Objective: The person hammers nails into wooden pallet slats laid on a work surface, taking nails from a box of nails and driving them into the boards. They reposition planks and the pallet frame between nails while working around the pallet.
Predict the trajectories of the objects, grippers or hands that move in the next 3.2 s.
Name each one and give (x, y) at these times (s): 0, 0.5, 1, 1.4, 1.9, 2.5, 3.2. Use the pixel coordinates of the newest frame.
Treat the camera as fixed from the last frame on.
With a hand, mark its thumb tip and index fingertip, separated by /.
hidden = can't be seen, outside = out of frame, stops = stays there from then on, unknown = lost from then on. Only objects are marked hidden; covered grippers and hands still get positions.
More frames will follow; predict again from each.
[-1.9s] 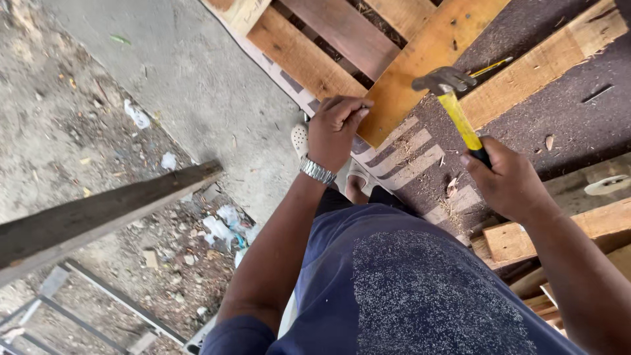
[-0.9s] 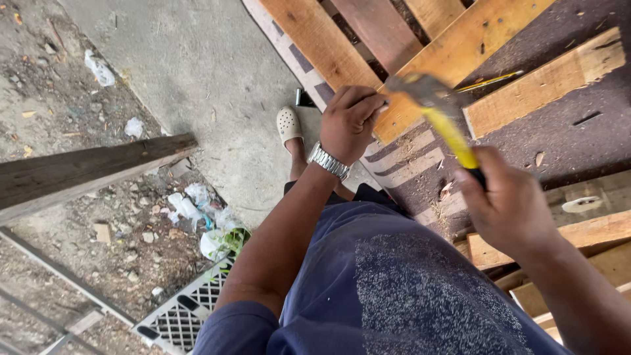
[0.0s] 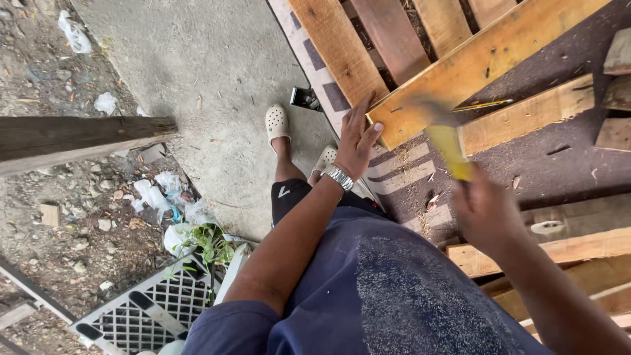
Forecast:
yellow-handled claw hammer: (449, 150) (484, 124) (590, 152) (605, 239) (432, 162) (432, 96) outside
left hand: (379, 125)/(368, 94) (380, 122)/(370, 91) (382, 122)/(374, 92) (381, 126)/(374, 93) (381, 130)/(377, 96) (331, 62)/(335, 22) outside
right hand: (469, 190)/(477, 187) (489, 174)/(495, 165) (520, 195)/(520, 184) (562, 231)/(569, 210) (439, 190)/(452, 184) (412, 124)/(418, 129) (329, 4)/(331, 18)

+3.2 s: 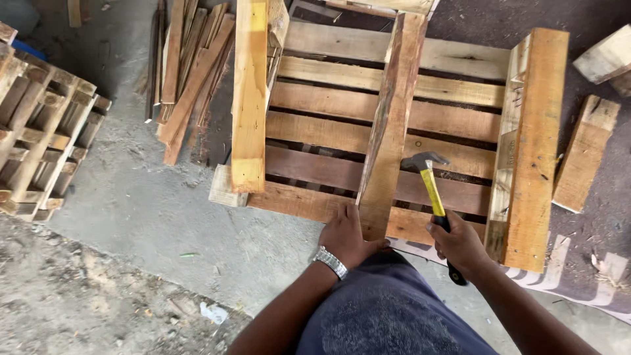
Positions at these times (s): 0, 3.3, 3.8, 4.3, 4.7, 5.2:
yellow-handled claw hammer: (435, 200) hidden hidden (402, 264) (398, 264) (391, 261)
left hand: (385, 246)/(352, 205) outside outside outside outside outside

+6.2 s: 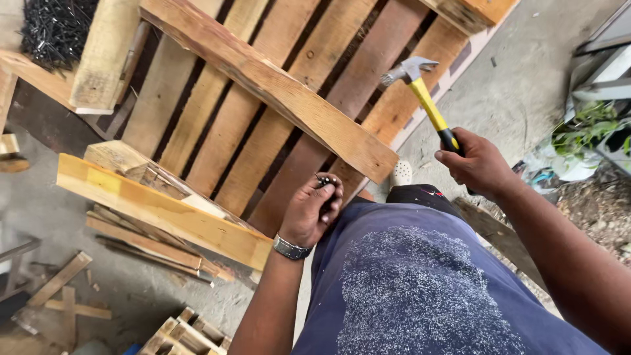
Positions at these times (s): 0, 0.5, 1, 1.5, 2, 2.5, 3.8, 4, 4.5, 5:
yellow-handled claw hammer: (431, 108) (452, 186) (438, 174) (448, 152) (462, 144) (471, 136) (434, 173) (409, 147) (385, 128) (389, 133)
reddish-brown rough-edged plank: (271, 84) (271, 84) (271, 84) (271, 84) (271, 84) (271, 84) (265, 71) (269, 74) (267, 85) (270, 77)
handful of dark nails: (325, 187) (336, 177) (352, 163) (365, 163) (370, 159) (355, 168) hidden hidden (327, 111) (328, 111)
single steel nail: hidden (337, 168) (367, 153) (378, 155) (381, 155) (374, 158) stops
left hand: (329, 184)/(333, 179) (348, 175)/(346, 170) (367, 151)/(364, 147) (377, 149)/(375, 143) (376, 148)/(377, 143) (365, 159)/(364, 150) (334, 163)/(354, 122) (332, 168)/(358, 123) (329, 169)/(355, 123) (328, 172)/(355, 124)
right hand: (443, 161)/(449, 160) (464, 215)/(466, 207) (464, 210)/(467, 202) (483, 191)/(487, 171) (487, 178)/(489, 159) (487, 180)/(490, 170) (413, 203)/(422, 203) (389, 192)/(399, 182) (372, 170)/(377, 161) (374, 174)/(377, 164)

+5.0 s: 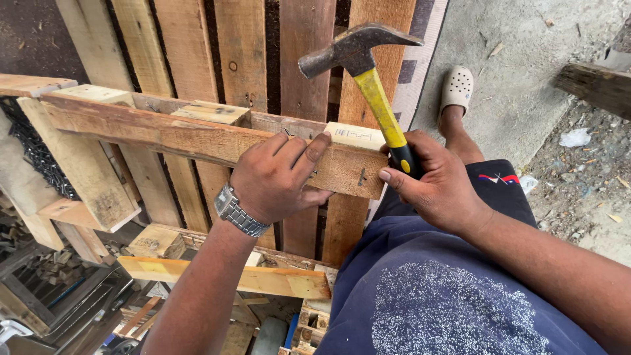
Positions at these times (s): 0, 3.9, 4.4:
yellow-handled claw hammer: (381, 108) (383, 187) (400, 192)
reddish-brown rough-edged plank: (202, 140) (206, 149) (227, 167)
handful of dark nails: (287, 133) hidden (261, 104)
left hand: (328, 198)/(326, 133) (247, 75)/(243, 85) (271, 86)/(264, 86)
right hand: (382, 176)/(384, 156) (367, 218)/(369, 223) (394, 217)/(393, 215)

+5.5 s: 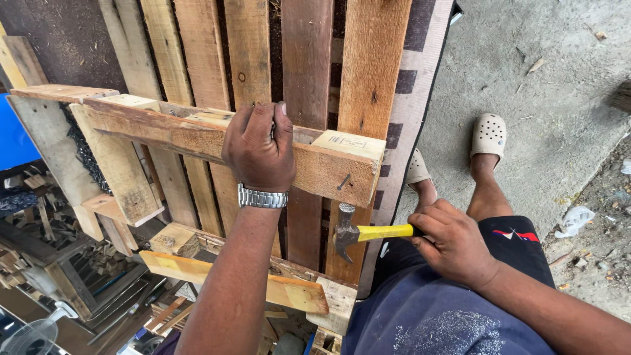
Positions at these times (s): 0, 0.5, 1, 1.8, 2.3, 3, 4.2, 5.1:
yellow-handled claw hammer: (386, 232) (377, 228) (386, 236) (447, 65) (463, 160) (483, 232) outside (446, 206)
reddish-brown rough-edged plank: (212, 141) (213, 142) (214, 140) (211, 140) (210, 138) (201, 135) (217, 130) (209, 133)
handful of dark nails: (273, 128) (273, 127) (275, 124) (281, 125) (283, 121) (299, 96) hidden hidden
left hand: (281, 105)/(275, 107) (283, 102)/(277, 107) (284, 101)/(277, 104) (287, 102)/(280, 109) (289, 98)/(281, 103) (298, 82)/(292, 90) (312, 72)/(305, 76) (307, 74)/(301, 83)
right hand: (414, 243)/(410, 224) (404, 241)/(403, 225) (415, 253)/(410, 229) (468, 99)/(457, 116) (479, 192)/(466, 197) (467, 277)/(474, 242) (624, 317)/(619, 305) (502, 262)/(515, 251)

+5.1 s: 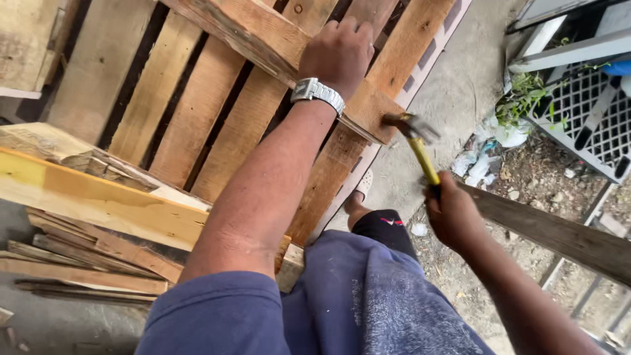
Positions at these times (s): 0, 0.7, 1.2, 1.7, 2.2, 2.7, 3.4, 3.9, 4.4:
yellow-handled claw hammer: (425, 162) (452, 109) (391, 19) (313, 17) outside outside outside outside outside
reddish-brown rough-edged plank: (254, 32) (247, 23) (249, 38) (243, 27) (240, 36) (236, 29) (240, 4) stops
handful of dark nails: hidden (311, 44) (247, 88) (265, 90) (266, 110) (269, 111) (267, 129) (286, 118) (258, 82)
left hand: (369, 39)/(360, 43) (325, 24)/(317, 28) (265, 55)/(233, 87) (280, 65)/(241, 75) (274, 89)/(248, 92) (276, 92)/(251, 96) (258, 117)/(255, 117) (281, 116)/(278, 110) (233, 73)/(233, 68)
right hand: (458, 193)/(459, 191) (455, 135)/(458, 142) (415, 61)/(421, 61) (350, 34)/(361, 39) (335, 10)/(347, 14) (328, 1)/(340, 7) outside outside outside

